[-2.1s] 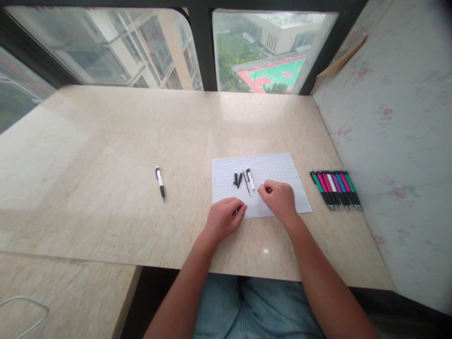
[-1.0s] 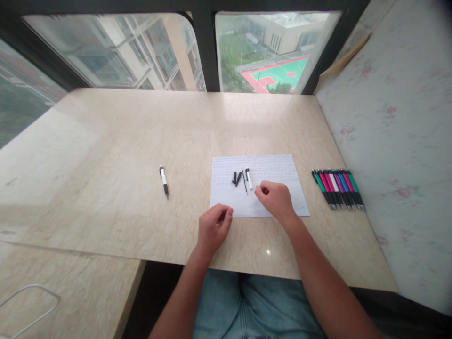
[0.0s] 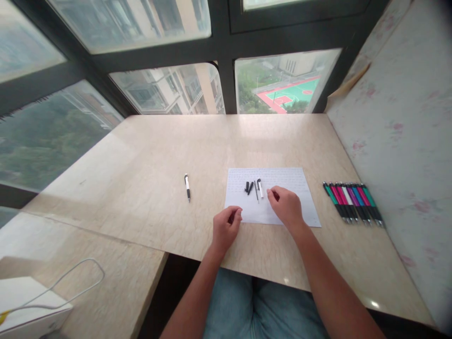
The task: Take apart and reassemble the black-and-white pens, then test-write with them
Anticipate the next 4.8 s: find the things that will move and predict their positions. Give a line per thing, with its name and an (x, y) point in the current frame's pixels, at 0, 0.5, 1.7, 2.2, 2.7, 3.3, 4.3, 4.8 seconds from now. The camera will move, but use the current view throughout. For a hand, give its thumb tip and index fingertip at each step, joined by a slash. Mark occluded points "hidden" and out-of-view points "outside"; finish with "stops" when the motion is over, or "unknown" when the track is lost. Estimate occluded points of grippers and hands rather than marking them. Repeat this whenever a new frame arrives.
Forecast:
white pen barrel with black clip: (261, 188) (261, 188) (233, 197) (228, 194) (231, 195) (234, 196) (228, 195) (232, 195)
left hand: (240, 211)/(242, 214) (240, 211)/(240, 206) (234, 196)/(233, 197) (228, 192)/(227, 194) (232, 193)/(233, 194) (235, 194)/(235, 194) (227, 193)/(228, 192) (232, 193)/(233, 193)
right hand: (270, 191)/(271, 199) (273, 192)/(271, 194) (264, 187)/(260, 186) (261, 188)/(258, 188) (247, 196)/(243, 195) (247, 197)/(243, 196) (258, 197)/(263, 196) (266, 195)/(268, 198)

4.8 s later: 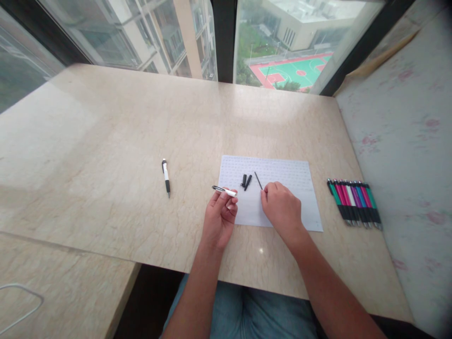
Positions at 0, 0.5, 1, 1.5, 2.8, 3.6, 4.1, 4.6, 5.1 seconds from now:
white pen barrel with black clip: (225, 190) (223, 191) (214, 190) (220, 190) (217, 191) (215, 190) (215, 191) (217, 190) (222, 192)
thin black ink refill: (259, 182) (260, 174) (254, 189) (244, 195) (232, 192) (238, 188) (237, 188) (240, 189) (245, 193)
tiny metal pen spring: hidden hidden hidden hidden hidden (258, 186) (258, 187) (256, 187) (251, 193)
left hand: (228, 193)/(228, 192) (225, 193)/(227, 191) (217, 192)/(217, 190) (227, 193)/(224, 190) (221, 192)/(221, 190) (219, 191)/(218, 189) (220, 192)/(219, 189) (222, 192)/(220, 189) (229, 194)/(227, 189)
right hand: (265, 192)/(266, 195) (264, 186)/(262, 189) (268, 188)/(270, 191) (256, 196)/(258, 200) (253, 185)/(253, 182) (263, 188)/(266, 188) (262, 189)/(265, 189) (261, 189)/(264, 190) (252, 195)/(256, 196)

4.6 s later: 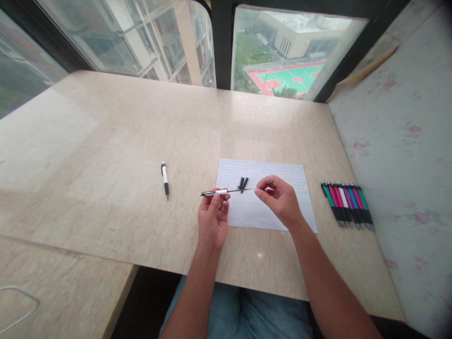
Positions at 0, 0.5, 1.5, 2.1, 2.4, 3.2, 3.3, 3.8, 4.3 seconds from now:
slim black lower pen tube: (245, 184) (245, 184) (256, 180) (254, 187) (242, 193) (242, 193) (242, 195) stops
left hand: (220, 194)/(218, 191) (226, 196)/(224, 192) (218, 194)/(217, 191) (215, 194)/(213, 192) (223, 195)/(222, 192) (227, 196)/(224, 193) (228, 197)/(225, 194) stops
right hand: (257, 191)/(260, 192) (248, 197)/(252, 198) (257, 190)/(256, 171) (264, 189)/(261, 188) (253, 197)/(248, 195) (250, 194)/(248, 196) (249, 194)/(251, 198) (249, 197)/(251, 200) (249, 195)/(253, 207)

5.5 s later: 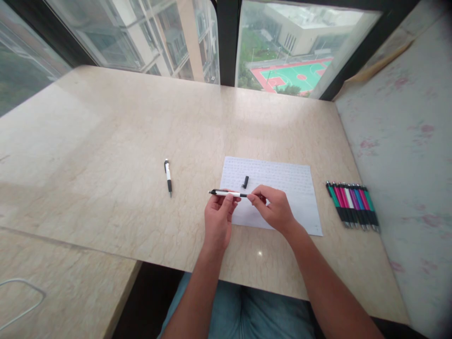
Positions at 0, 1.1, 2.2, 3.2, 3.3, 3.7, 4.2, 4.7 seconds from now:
white pen barrel with black clip: (225, 193) (215, 193) (227, 195) (219, 193) (220, 193) (220, 192) (217, 192) (215, 192)
slim black lower pen tube: (244, 196) (237, 189) (248, 199) (241, 192) (242, 193) (243, 193) (239, 191) (238, 191)
small metal pen tip cone: (244, 186) (256, 187) (259, 199) (252, 192) (252, 193) (253, 194) (250, 191) (256, 186)
left hand: (232, 195)/(231, 193) (221, 193)/(220, 192) (233, 197)/(233, 195) (227, 193)/(225, 191) (227, 193)/(225, 192) (228, 193)/(226, 192) (225, 192)/(224, 192) (223, 191)/(222, 192)
right hand: (249, 196)/(253, 204) (260, 186)/(258, 185) (258, 191)/(258, 187) (252, 196)/(250, 194) (252, 196)/(250, 194) (253, 193)/(254, 204) (253, 194)/(251, 195) (258, 189)/(256, 188)

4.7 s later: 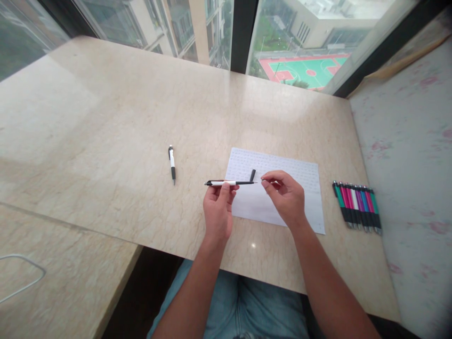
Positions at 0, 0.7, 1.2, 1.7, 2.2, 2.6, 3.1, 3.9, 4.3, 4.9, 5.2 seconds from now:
white pen barrel with black clip: (221, 183) (219, 183) (217, 183) (219, 183) (219, 183) (220, 182) (223, 183) (223, 183) (222, 183) (230, 186) (226, 184)
black rubber grip sleeve: (253, 175) (253, 175) (263, 175) (265, 185) (263, 179) (259, 181) (247, 183) (247, 183) (246, 183) (253, 189) (250, 186)
small metal pen tip cone: (263, 179) (261, 179) hidden hidden hidden hidden hidden (259, 181) (257, 183) (264, 189) hidden
right hand: (265, 182)/(264, 182) (259, 181)/(258, 171) (268, 181)/(263, 172) (270, 177)/(263, 179) (270, 178)/(268, 177) (264, 180)/(262, 178) (257, 189)/(257, 171) (262, 183)/(259, 180) (259, 184)/(256, 182) (265, 182)/(262, 180) (260, 186)/(259, 193)

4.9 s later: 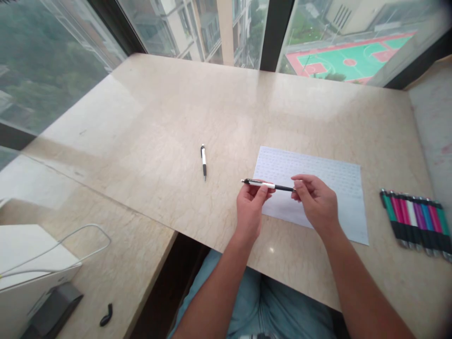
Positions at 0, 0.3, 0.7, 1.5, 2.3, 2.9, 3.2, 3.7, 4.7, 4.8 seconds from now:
white pen barrel with black clip: (259, 184) (255, 181) (256, 181) (270, 175) (329, 168) stops
black rubber grip sleeve: (284, 188) (280, 186) (279, 184) (278, 198) (309, 187) (306, 185) stops
left hand: (268, 186)/(264, 183) (264, 183)/(261, 182) (264, 183)/(261, 182) (278, 189)/(271, 190) (258, 194)/(262, 181) (261, 199)/(262, 185) stops
right hand: (297, 183)/(293, 180) (291, 186)/(289, 193) (290, 186)/(288, 192) (276, 200)/(273, 186) (319, 182)/(341, 157) (318, 180)/(343, 159) (318, 179)/(344, 159) (315, 180)/(342, 159) (315, 181)/(345, 158) (314, 180)/(346, 158)

